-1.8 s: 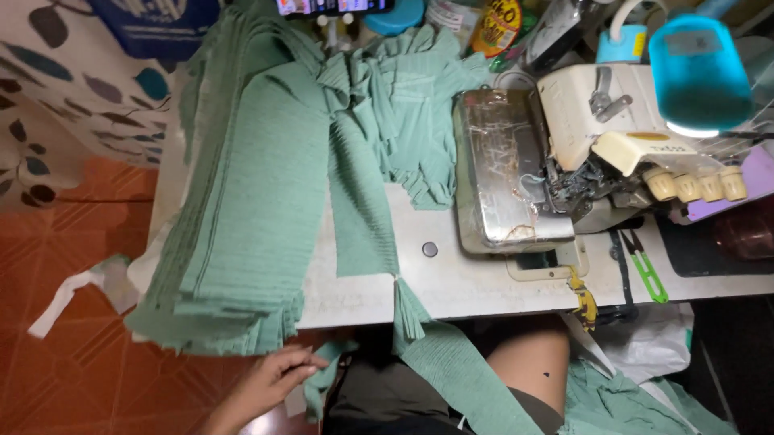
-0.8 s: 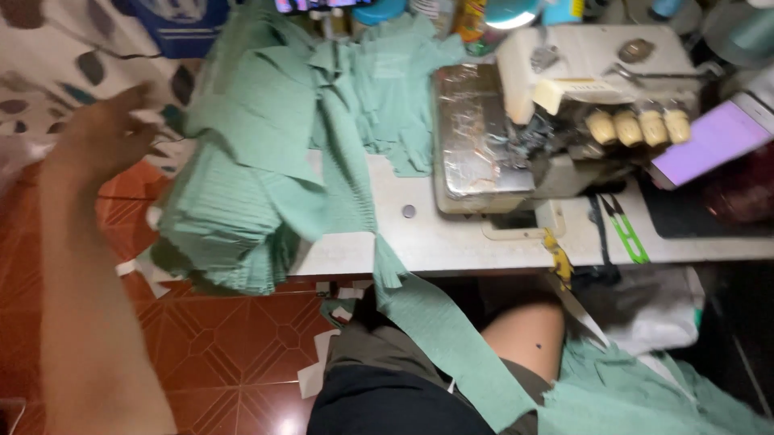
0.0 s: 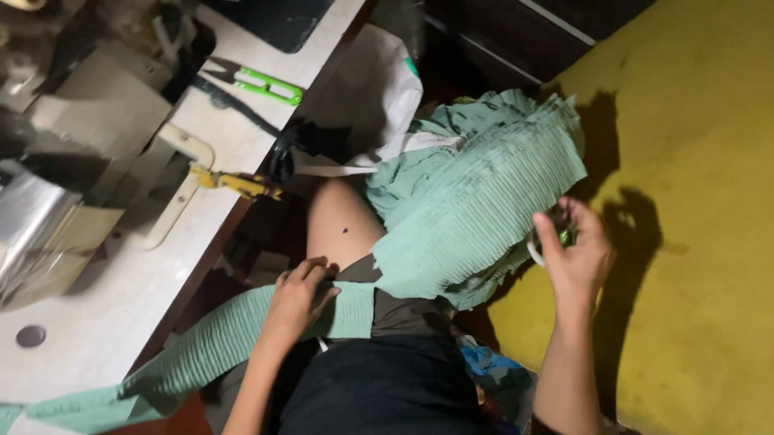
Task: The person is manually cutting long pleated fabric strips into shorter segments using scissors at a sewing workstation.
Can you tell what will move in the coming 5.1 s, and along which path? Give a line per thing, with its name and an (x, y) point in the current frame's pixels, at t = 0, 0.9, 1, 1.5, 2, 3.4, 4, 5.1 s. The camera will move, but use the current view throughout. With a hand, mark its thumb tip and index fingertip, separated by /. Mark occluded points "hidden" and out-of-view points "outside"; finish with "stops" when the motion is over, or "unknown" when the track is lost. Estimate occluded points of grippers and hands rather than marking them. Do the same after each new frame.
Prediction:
green thread snips with white cord: (565, 234) (628, 87) (614, 90) (603, 91) hidden (730, 279) (601, 105) (399, 310)
mint pleated fabric strip: (484, 224) (491, 215) (489, 212) (482, 211) (490, 204) (490, 204) hidden hidden
mint pleated fabric strip: (230, 332) (217, 343) (215, 343) (217, 353) (204, 365) (518, 312) (472, 215) (490, 200)
mint pleated fabric strip: outside outside outside outside outside (107, 375) (205, 351) (143, 354)
left hand: (338, 293)/(333, 276) (314, 309)/(312, 316) (318, 302)/(314, 309) (303, 302)/(300, 307) (342, 294)/(341, 292) (341, 397)/(341, 396) (354, 293)/(362, 298) (367, 288)/(354, 289)
right hand: (536, 218)/(562, 203) (611, 92)/(617, 89) (599, 92)/(602, 91) (594, 85)/(594, 83) (455, 252)/(441, 257) outside (579, 96)/(594, 101) (391, 280)/(381, 304)

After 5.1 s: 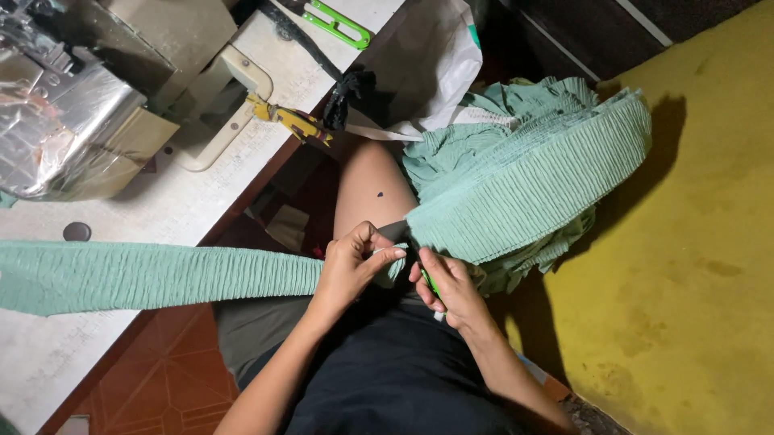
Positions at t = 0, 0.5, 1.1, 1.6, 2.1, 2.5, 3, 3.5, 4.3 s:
green thread snips with white cord: (428, 280) (540, 264) (629, 185) (697, 124) (427, 300) (419, 289) (398, 259) (387, 265) (382, 264)
mint pleated fabric strip: (181, 273) (175, 279) (609, 239) (533, 202) (452, 238) stops
mint pleated fabric strip: hidden outside (133, 302) (171, 305) (172, 305) (151, 314) (226, 300) (225, 291) (212, 301)
left hand: (404, 252)/(390, 251) (357, 308)/(343, 283) (320, 330)/(304, 326) (368, 275)/(342, 289) (373, 276)/(365, 284) (368, 293)/(359, 291) outside outside unknown
right hand: (425, 249)/(410, 272) (471, 261)/(486, 254) outside (678, 104)/(702, 103) (425, 267)/(406, 290) (418, 273)/(404, 262) (365, 270)/(397, 282) (357, 278)/(371, 269) (356, 276)/(379, 282)

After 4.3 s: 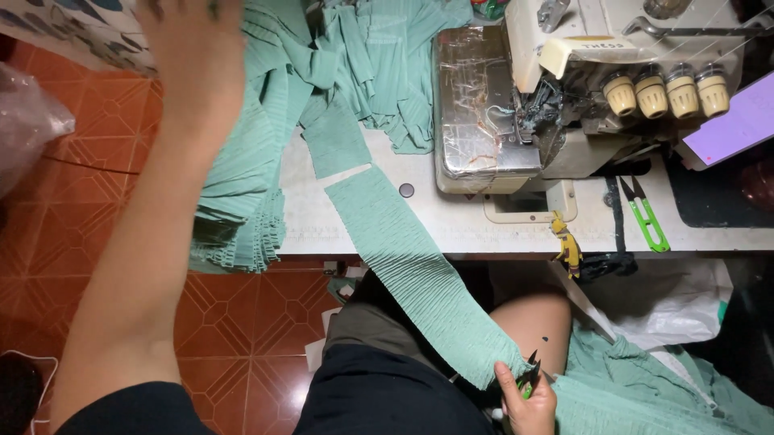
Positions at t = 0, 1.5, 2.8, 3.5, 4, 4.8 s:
green thread snips with white cord: (528, 379) (534, 384) (527, 378) (524, 379) (545, 383) (512, 348)
mint pleated fabric strip: (414, 280) (418, 280) (418, 278) (413, 280) (416, 283) (400, 269)
right hand: (499, 366)/(513, 389) (506, 371)/(517, 389) (499, 366)/(506, 379) (499, 367)/(510, 391) (514, 368)/(527, 379) (483, 337)/(489, 335)

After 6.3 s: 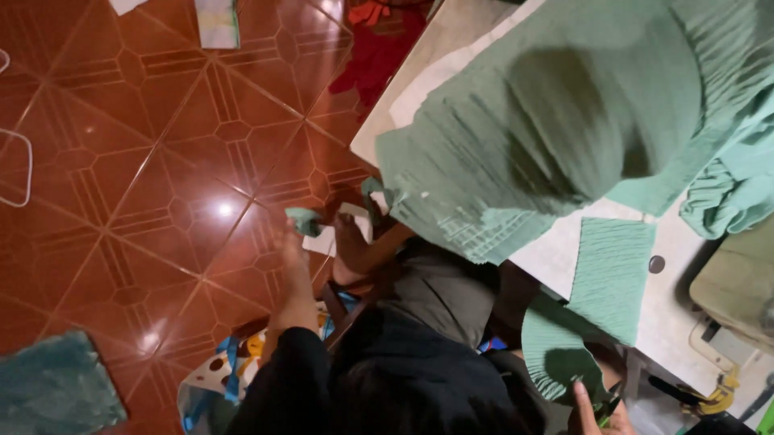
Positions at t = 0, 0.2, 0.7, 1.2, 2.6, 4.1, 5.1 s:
green thread snips with white cord: (607, 412) (607, 407) (592, 411) outside hidden outside outside
mint pleated fabric strip: (593, 302) (591, 305) (575, 303) (573, 329) outside outside outside
mint pleated fabric strip: (659, 187) (659, 187) (659, 187) (659, 187) (600, 365) (579, 359) outside
mint pleated fabric strip: hidden hidden hidden hidden hidden (729, 342) (616, 390)
loose mint fabric piece: (305, 221) (280, 214) (249, 172) outside hidden hidden hidden
left hand: (293, 215)/(286, 218) (249, 210)/(241, 208) (104, 99)/(134, 114) outside outside outside outside
right hand: (576, 389)/(590, 384) (576, 382)/(589, 374) (570, 388)/(573, 383) (572, 420)/(569, 421) unknown

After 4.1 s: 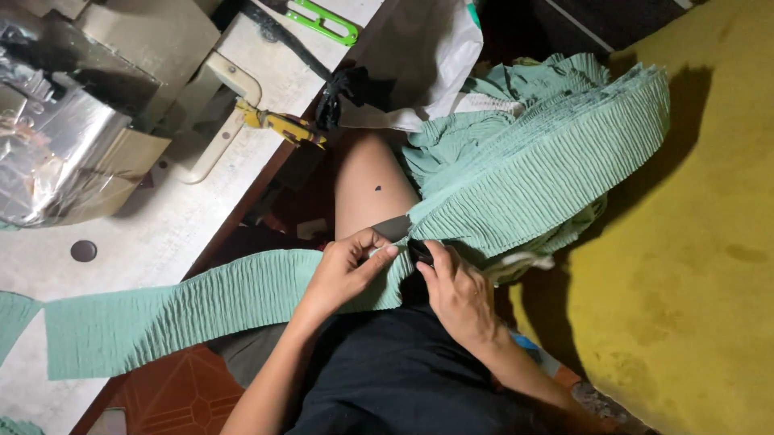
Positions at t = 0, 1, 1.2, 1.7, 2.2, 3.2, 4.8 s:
green thread snips with white cord: (421, 253) (721, 130) outside (715, 138) (441, 261) (480, 290) (420, 248)
mint pleated fabric strip: (218, 302) (630, 283) (572, 173) (550, 178) (550, 178) (550, 178) hidden
mint pleated fabric strip: (14, 320) (232, 286) (259, 281) (275, 296) (206, 317) (229, 316) (552, 172)
mint pleated fabric strip: hidden hidden hidden hidden (28, 306) hidden (178, 309)
left hand: (393, 250)/(388, 256) (354, 326)/(346, 323) (374, 265)/(370, 274) (415, 279)/(402, 287) (408, 260)/(398, 270) (434, 305)/(435, 273) (388, 267)/(384, 272)
right hand: (417, 264)/(427, 239) outside (773, 75)/outside (682, 133)/(717, 125) (436, 272)/(446, 244) (448, 298)/(448, 281) (411, 257)/(423, 235)

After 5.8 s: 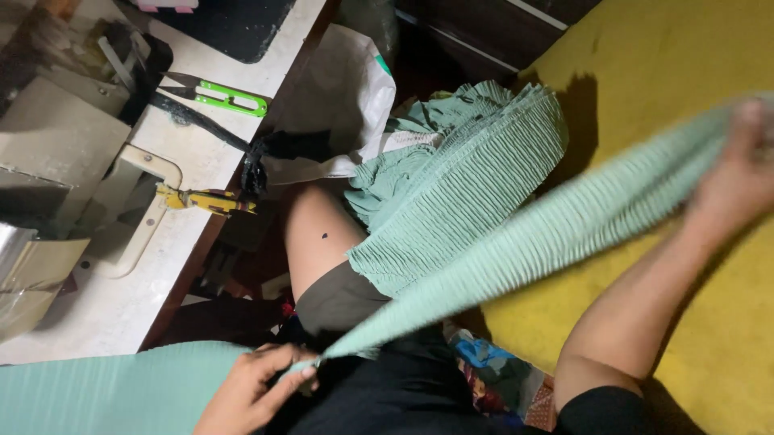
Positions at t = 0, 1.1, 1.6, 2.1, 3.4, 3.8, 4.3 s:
green thread snips with white cord: hidden (364, 285) (456, 279) hidden (393, 283) (519, 267) hidden
mint pleated fabric strip: (538, 242) (462, 198) (462, 198) (462, 198) hidden hidden hidden
mint pleated fabric strip: (109, 393) (116, 390) (151, 387) (526, 260) (466, 204) stops
mint pleated fabric strip: hidden hidden hidden (100, 415) (126, 389) (233, 360) (533, 241)
mint pleated fabric strip: hidden hidden hidden hidden hidden (19, 432) (177, 396)
left hand: (314, 369)/(315, 377) (351, 294)/(339, 295) (364, 351)/(362, 303) (298, 394)/(296, 407) (353, 294)/(349, 293) (366, 362)/(370, 314) (311, 365)/(317, 366)
right hand: (718, 98)/(729, 102) (360, 291)/(364, 272) (419, 281)/(419, 285) (749, 127)/(768, 131) (371, 305)/(373, 269) (493, 261)/(507, 246) (709, 98)/(712, 104)

